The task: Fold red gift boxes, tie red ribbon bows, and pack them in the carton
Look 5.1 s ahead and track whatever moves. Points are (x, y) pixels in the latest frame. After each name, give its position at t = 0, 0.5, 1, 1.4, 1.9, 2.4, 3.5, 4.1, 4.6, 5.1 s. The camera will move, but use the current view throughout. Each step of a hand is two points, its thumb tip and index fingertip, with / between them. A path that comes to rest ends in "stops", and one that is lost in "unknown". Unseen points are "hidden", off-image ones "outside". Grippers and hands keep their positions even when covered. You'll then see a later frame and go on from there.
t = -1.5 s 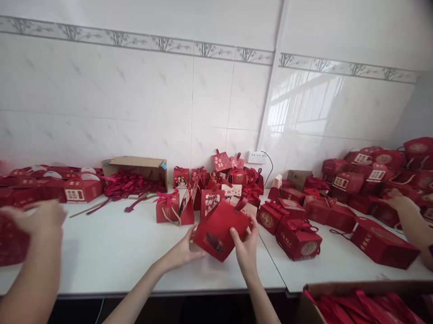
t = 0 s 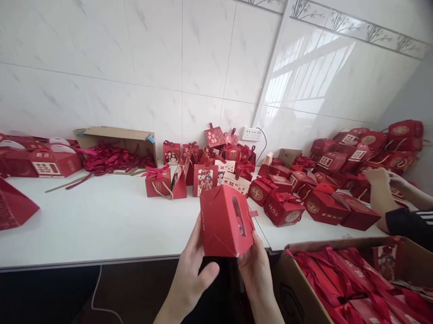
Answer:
red gift box with clear window: (227, 221) (225, 233) (234, 236) (228, 236) (236, 236) (246, 252) (182, 223) (223, 243) (232, 249) (243, 251)
left hand: (219, 259)/(203, 211) (219, 263)/(200, 214) (202, 255)/(204, 219) (214, 262)/(194, 220) (210, 258)/(205, 224) (217, 275)/(218, 244) (179, 253)/(175, 230) (210, 275)/(194, 243) (222, 274)/(203, 227) (235, 289)/(213, 230)
right hand: (252, 230)/(246, 223) (250, 234)/(241, 224) (261, 245)/(259, 230) (253, 240)/(252, 228) (263, 239)/(257, 228) (286, 250)/(283, 231) (218, 246)/(219, 228) (255, 229)/(250, 215) (259, 246)/(251, 240) (269, 244)/(261, 240)

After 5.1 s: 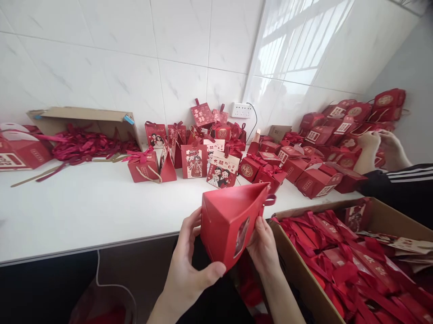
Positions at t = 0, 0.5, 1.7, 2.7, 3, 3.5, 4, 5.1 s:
red gift box with clear window: (231, 223) (228, 230) (212, 236) (262, 233) (269, 245) (278, 253) (421, 224) hidden
left hand: (223, 258)/(201, 208) (207, 253)/(189, 214) (201, 268)/(195, 232) (244, 230)/(227, 197) (255, 235)/(238, 203) (254, 239)/(243, 233) (281, 254)/(282, 230) (284, 272)/(308, 263)
right hand: (256, 215)/(249, 212) (256, 221)/(254, 215) (231, 190)/(238, 206) unknown

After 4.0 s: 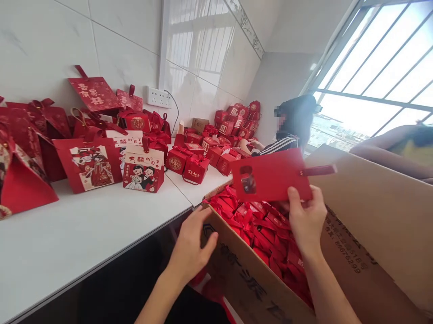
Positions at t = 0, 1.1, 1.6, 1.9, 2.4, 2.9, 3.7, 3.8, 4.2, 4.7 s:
red gift box with clear window: (271, 177) hidden hidden hidden (246, 174) hidden hidden hidden hidden hidden
cream-flap box with cartoon bride and groom: (143, 170) (143, 170) (143, 170) (143, 170) (133, 173) (83, 192) (85, 200) (86, 200) (88, 203) (90, 204)
left hand: (212, 233)/(210, 212) (218, 245)/(231, 228) (223, 241)/(232, 228) unknown

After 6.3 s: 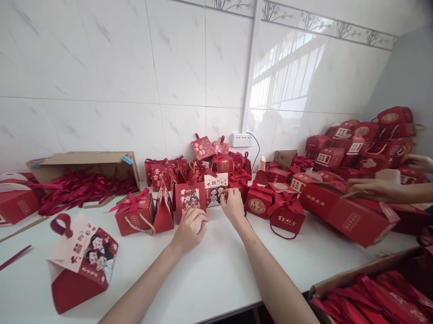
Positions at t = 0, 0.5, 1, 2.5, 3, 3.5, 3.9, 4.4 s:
red box with traditional couple picture: (191, 200) (191, 206) (164, 224) (105, 243) stops
cream-flap box with cartoon bride and groom: (216, 190) (214, 191) (214, 191) (214, 191) (214, 191) (214, 191) (215, 199) (219, 191)
square red gift box with ribbon and gold emblem: (239, 186) (239, 186) (239, 186) (240, 191) (193, 203) (190, 218) (192, 220) (193, 220)
left hand: (201, 224)/(207, 225) (185, 215)/(180, 200) (154, 229)/(139, 220) (197, 236)/(205, 228) (172, 218)/(174, 203) (175, 210)/(177, 206) (179, 214)/(180, 207) (180, 215)/(183, 203)
right hand: (223, 196)/(223, 194) (205, 211)/(202, 209) (213, 201)/(210, 212) (234, 190)/(248, 178) (191, 218)/(204, 196) (202, 213)/(203, 198) (219, 197)/(221, 193) (220, 191)/(220, 186)

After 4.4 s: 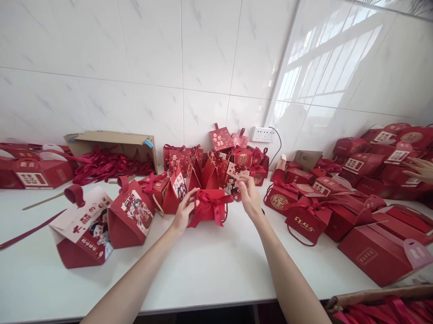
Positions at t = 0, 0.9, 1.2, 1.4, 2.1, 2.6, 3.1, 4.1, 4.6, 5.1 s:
square red gift box with ribbon and gold emblem: (210, 206) (202, 202) (202, 203) (199, 208) (207, 217) (208, 235) (213, 288) (218, 251) (219, 254) (219, 257)
left hand: (198, 199)/(199, 188) (201, 203)/(191, 190) (205, 203)/(192, 190) (203, 203)/(196, 192) (189, 214)/(185, 222) (183, 203)/(182, 220) (196, 156)/(210, 158) (213, 227)/(211, 230) (209, 222)/(211, 228) (209, 225)/(209, 230)
right hand: (239, 182)/(238, 177) (197, 220)/(193, 223) (194, 225)/(194, 225) (205, 210)/(215, 209) (223, 199)/(228, 210) (238, 198)/(241, 205) (249, 146)/(231, 159) (220, 225)/(221, 234) (224, 227)/(224, 230) (220, 234)/(225, 234)

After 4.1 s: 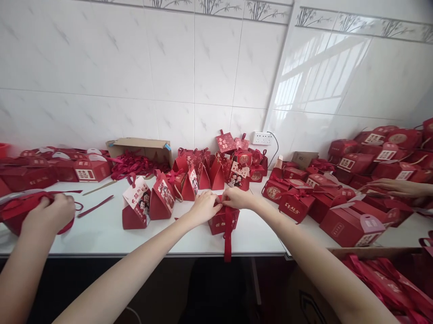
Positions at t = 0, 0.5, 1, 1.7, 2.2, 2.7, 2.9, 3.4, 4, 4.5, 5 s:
left hand: (220, 204)/(219, 207) (218, 201)/(219, 205) (217, 203)/(217, 205) (218, 202)/(218, 204) (213, 194)/(211, 196) (191, 183)/(191, 189) (188, 180)/(183, 189) (195, 185)/(190, 183) (182, 152)/(183, 153) (199, 209)/(190, 210) (202, 198)/(191, 201)
right hand: (226, 204)/(226, 209) (228, 204)/(228, 206) (225, 206)/(229, 208) (230, 198)/(237, 205) (236, 206)/(240, 207) (261, 177)/(256, 181) (264, 173)/(263, 176) (287, 163)/(281, 167) (256, 176)/(252, 179) (261, 171)/(260, 178) (274, 162)/(271, 169)

